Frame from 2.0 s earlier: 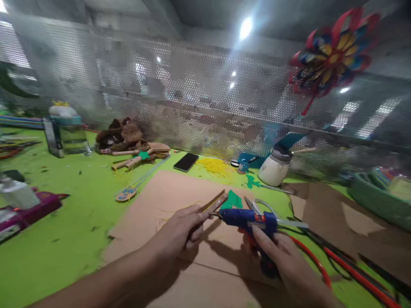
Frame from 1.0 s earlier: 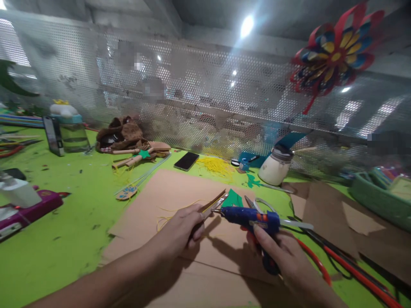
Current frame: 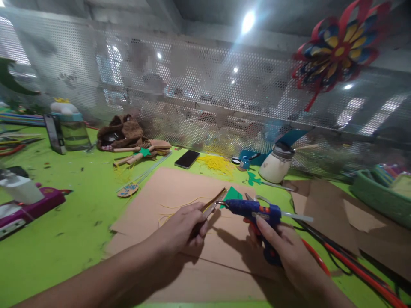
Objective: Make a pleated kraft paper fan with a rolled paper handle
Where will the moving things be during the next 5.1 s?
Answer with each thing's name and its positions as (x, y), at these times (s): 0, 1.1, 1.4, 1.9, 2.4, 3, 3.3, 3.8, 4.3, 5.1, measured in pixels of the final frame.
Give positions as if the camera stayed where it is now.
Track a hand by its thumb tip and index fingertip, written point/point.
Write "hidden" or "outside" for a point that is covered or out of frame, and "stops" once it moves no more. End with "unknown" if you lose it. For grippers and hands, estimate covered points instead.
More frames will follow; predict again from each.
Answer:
blue hot glue gun: (260, 212) (257, 215) (258, 214) (256, 217) (256, 216) (257, 215) (258, 213) (263, 202) (228, 193) (229, 192)
pleated kraft paper strip tied with yellow thread: hidden (207, 210) (208, 210) (208, 209) (208, 209) (209, 209) (209, 209) (204, 200) (200, 196) (217, 217)
right hand: (254, 219)/(254, 246) (252, 225)/(257, 253) (254, 223)/(257, 251) (251, 221)/(245, 243) (252, 222)/(246, 242) (253, 222)/(250, 246) (256, 221)/(252, 244) (255, 205)/(252, 206) (236, 203)/(231, 195) (232, 192)/(230, 190)

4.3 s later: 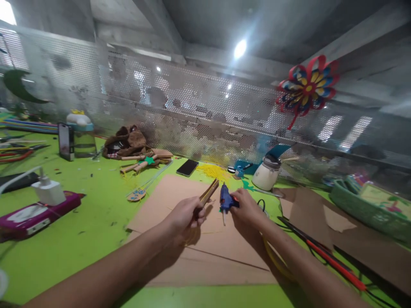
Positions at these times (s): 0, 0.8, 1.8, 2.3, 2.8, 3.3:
pleated kraft paper strip tied with yellow thread: (205, 198) (219, 215) (219, 222) (218, 227) (213, 234) (215, 237)
left hand: (204, 208)/(210, 203) (215, 229)/(212, 234) (223, 213)/(220, 229) (223, 219)/(226, 231) (227, 222)/(222, 228) (228, 227)/(224, 236)
right hand: (234, 207)/(229, 200) (231, 194)/(229, 194) (229, 203)/(227, 199) (228, 205)/(228, 200) (225, 210)/(224, 203) (227, 211)/(227, 203)

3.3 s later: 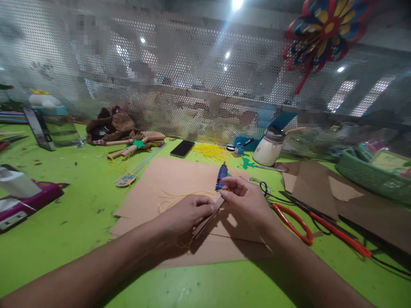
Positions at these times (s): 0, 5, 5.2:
blue hot glue gun: (222, 175) (251, 202) (246, 202)
pleated kraft paper strip tied with yellow thread: (207, 219) (198, 202) (200, 204)
left hand: (221, 208)/(217, 217) (206, 189)/(201, 191) (206, 191)/(202, 193)
right hand: (220, 191)/(221, 183) (247, 208)/(250, 230) (243, 208)/(248, 233)

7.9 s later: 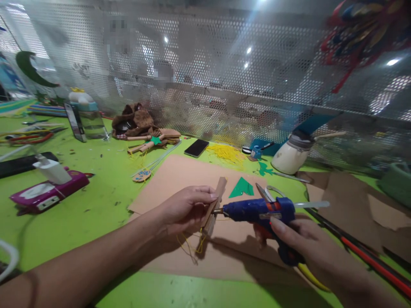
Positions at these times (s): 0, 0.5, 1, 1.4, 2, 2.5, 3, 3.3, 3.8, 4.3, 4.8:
blue hot glue gun: (265, 212) (281, 199) (235, 175) (226, 183) (233, 184) stops
pleated kraft paper strip tied with yellow thread: (211, 215) (209, 208) (206, 197) (208, 203) (217, 210) (216, 212) (215, 210) (214, 205) (221, 206) (221, 207) (211, 204)
left hand: (221, 199)/(219, 200) (215, 193)/(213, 194) (211, 186)/(205, 190) (216, 189)/(209, 194) (226, 201)/(221, 203) (223, 200)/(220, 202) (220, 200)/(217, 203) (219, 195)/(217, 197) (229, 206)/(226, 201) (232, 208)/(230, 198) (220, 191)/(215, 193)
right hand: (266, 219)/(262, 244) (283, 206)/(265, 221) (233, 180)/(236, 175) (232, 190)/(230, 192) (214, 214)/(219, 199) (215, 226)/(221, 199) (215, 230)/(222, 198) (219, 219)/(226, 197) (216, 220)/(225, 195) (215, 225)/(223, 196) (218, 216)/(218, 200)

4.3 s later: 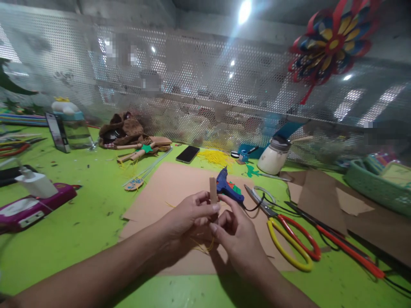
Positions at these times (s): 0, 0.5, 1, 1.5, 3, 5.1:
pleated kraft paper strip tied with yellow thread: (214, 207) (205, 205) (213, 215) (211, 219) (204, 192) (196, 187)
left hand: (224, 207)/(222, 199) (212, 193)/(208, 195) (221, 202)/(218, 201) (221, 204)/(216, 203) (211, 187)/(207, 194) (205, 184)/(202, 192)
right hand: (210, 225)/(216, 197) (212, 215)/(212, 201) (212, 212)/(216, 198) (212, 210)/(214, 199) (208, 220)/(207, 217) unknown

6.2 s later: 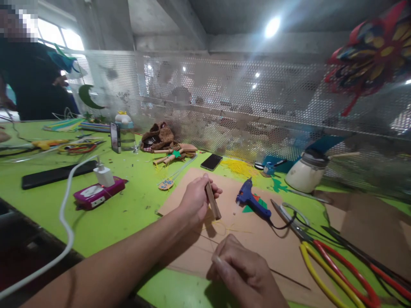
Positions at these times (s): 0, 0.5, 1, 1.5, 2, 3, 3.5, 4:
pleated kraft paper strip tied with yellow thread: (213, 201) (210, 199) (203, 190) (218, 203) (210, 202) stops
left hand: (208, 176)/(211, 180) (204, 174)/(206, 178) (199, 169)/(200, 171) (217, 173)/(224, 180) (211, 176)/(214, 181) (211, 179)/(212, 185) (213, 180)/(213, 185) (215, 180)/(216, 187)
right hand: (219, 262)/(212, 286) (209, 280)/(209, 301) (207, 303)/(202, 295) (221, 239)/(212, 238) (216, 276)/(205, 291) unknown

